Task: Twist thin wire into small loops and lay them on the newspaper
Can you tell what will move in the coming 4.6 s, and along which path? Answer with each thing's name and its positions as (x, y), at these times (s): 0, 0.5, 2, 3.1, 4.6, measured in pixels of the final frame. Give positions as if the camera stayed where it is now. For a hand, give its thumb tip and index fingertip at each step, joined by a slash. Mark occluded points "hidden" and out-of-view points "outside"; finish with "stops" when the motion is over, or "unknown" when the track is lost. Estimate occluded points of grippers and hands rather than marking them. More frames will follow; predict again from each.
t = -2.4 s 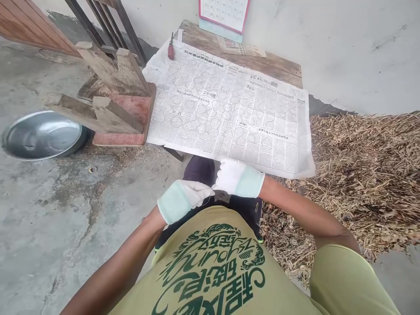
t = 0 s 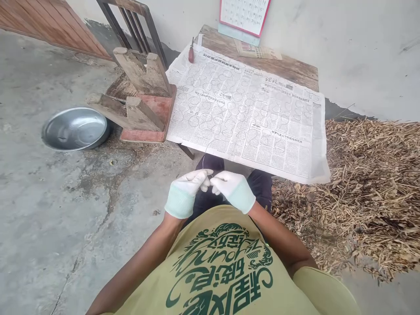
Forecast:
thin metal wire: (205, 161) (206, 165) (215, 172) (216, 175) (211, 177)
left hand: (206, 172)/(212, 173) (205, 170)/(210, 170) (216, 183)/(218, 176) (211, 182)/(215, 182) (217, 184)/(219, 182)
right hand: (212, 180)/(210, 187) (209, 179)/(209, 185) (221, 177)/(221, 183) (227, 166)/(222, 169) (223, 179)/(218, 181)

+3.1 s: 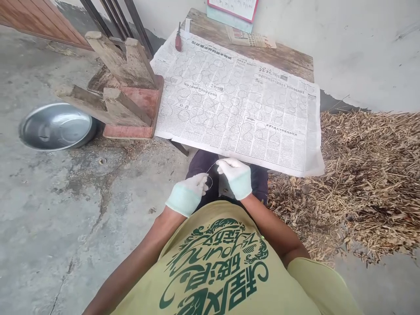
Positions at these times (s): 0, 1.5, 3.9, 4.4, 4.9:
left hand: (206, 178)/(210, 178) (211, 180)/(213, 178) (202, 170)/(202, 175) stops
right hand: (220, 161)/(216, 164) (217, 175)/(212, 177) unknown

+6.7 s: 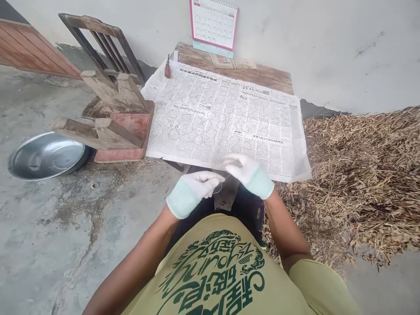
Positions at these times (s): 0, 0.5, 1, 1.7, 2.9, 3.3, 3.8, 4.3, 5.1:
thin metal wire: (219, 184) (217, 180) (210, 178) (214, 178) (214, 187) (209, 189) (211, 193) (204, 187) (207, 184)
left hand: (221, 181)/(220, 184) (210, 171)/(209, 173) (191, 164)/(194, 164) (200, 174)/(201, 167) (217, 186)/(216, 200) (211, 190)/(209, 200) (205, 203)/(200, 216) (200, 207)/(196, 218) (205, 192)/(204, 182)
right hand: (224, 169)/(219, 164) (223, 167)/(222, 174) (225, 170)/(222, 175) (218, 180)/(222, 189) (215, 185)/(209, 180) (209, 185)/(209, 185) (214, 175)/(210, 177) (235, 160)/(230, 157) (214, 188)/(213, 197)

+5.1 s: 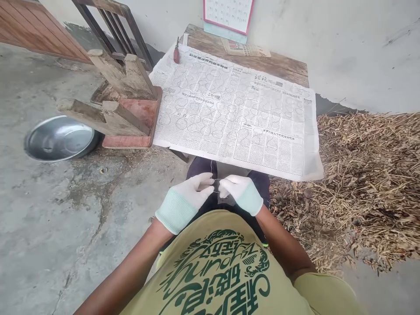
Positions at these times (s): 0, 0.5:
left hand: (211, 186)/(211, 175) (214, 180)/(210, 185)
right hand: (221, 182)/(220, 191) (219, 182)/(214, 183)

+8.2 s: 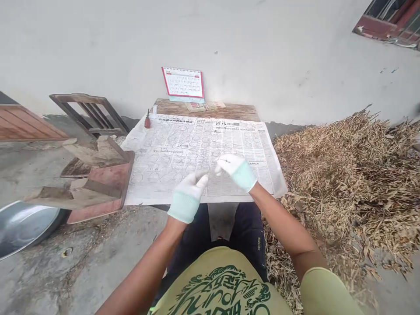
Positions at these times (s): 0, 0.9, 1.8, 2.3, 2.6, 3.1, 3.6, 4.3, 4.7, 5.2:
thin metal wire: (212, 169) (201, 187) (205, 202) (208, 200) (207, 198) (206, 202) (202, 201) (193, 209) (195, 200) (203, 202)
left hand: (208, 174)/(208, 171) (201, 188)/(200, 193) (202, 194)/(204, 198) (202, 198)/(206, 202) (202, 197)/(207, 199) (200, 198)/(205, 200) (198, 198)/(199, 199) (196, 183)/(193, 192) (178, 184)/(181, 183) (199, 202)/(204, 200)
right hand: (219, 162)/(216, 170) (204, 186)/(199, 178) (208, 186)/(206, 191) (213, 187)/(215, 197) (211, 187)/(210, 196) (210, 184)/(208, 196) (211, 200)/(206, 205) (202, 219)/(198, 224) (210, 201)/(210, 212) (206, 205)/(206, 207)

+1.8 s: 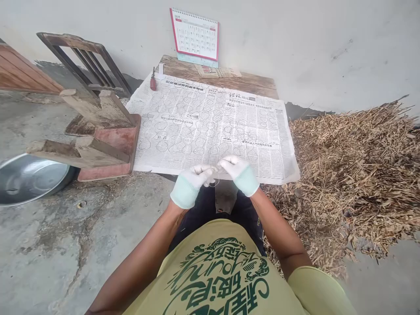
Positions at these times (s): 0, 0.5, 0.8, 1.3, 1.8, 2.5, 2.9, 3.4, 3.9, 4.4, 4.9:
thin metal wire: (216, 178) (220, 177) (219, 174) (218, 178) (213, 177) (204, 183) (206, 175) (213, 177) (213, 181) (218, 183) (220, 184)
left hand: (214, 170)/(215, 174) (214, 174)/(216, 178) (213, 172)/(217, 175) (212, 173)/(216, 176) (210, 173)/(210, 175) (209, 158)/(205, 167) (191, 156)/(192, 155) (211, 177)/(214, 176) (209, 175)/(209, 180) (216, 179)/(217, 183) (217, 181)/(220, 181)
right hand: (221, 162)/(218, 167) (226, 164)/(227, 175) (224, 163)/(222, 172) (224, 161)/(221, 172) (223, 177)/(217, 181) (212, 194)/(208, 198) (221, 178)/(220, 188) (216, 181)/(215, 183) (216, 184)/(213, 178) (223, 185)/(218, 191) (223, 186)/(221, 195)

